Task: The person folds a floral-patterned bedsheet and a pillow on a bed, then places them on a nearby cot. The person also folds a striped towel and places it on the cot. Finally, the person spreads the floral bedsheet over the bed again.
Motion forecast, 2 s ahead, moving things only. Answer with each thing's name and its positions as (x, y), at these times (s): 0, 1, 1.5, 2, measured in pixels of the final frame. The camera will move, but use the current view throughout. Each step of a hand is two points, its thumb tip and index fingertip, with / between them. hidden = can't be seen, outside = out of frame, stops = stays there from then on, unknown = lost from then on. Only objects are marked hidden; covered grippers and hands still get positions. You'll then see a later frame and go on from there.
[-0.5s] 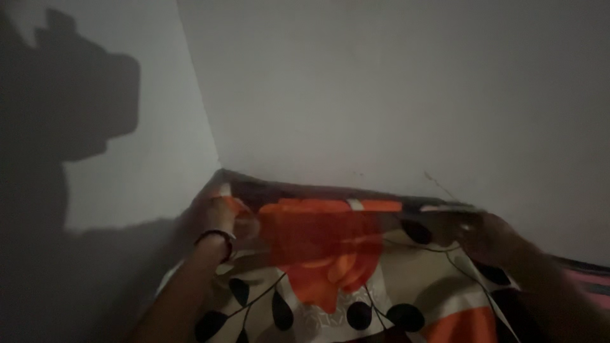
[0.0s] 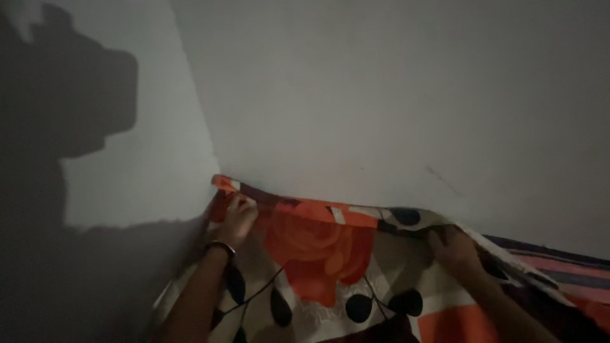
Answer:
left hand: (249, 205)/(253, 200) (266, 215)/(257, 201) (271, 211)/(253, 207) (278, 226)/(260, 215)
right hand: (434, 237)/(435, 228) (415, 240)/(421, 224) (407, 241)/(411, 236) (413, 241)/(416, 243)

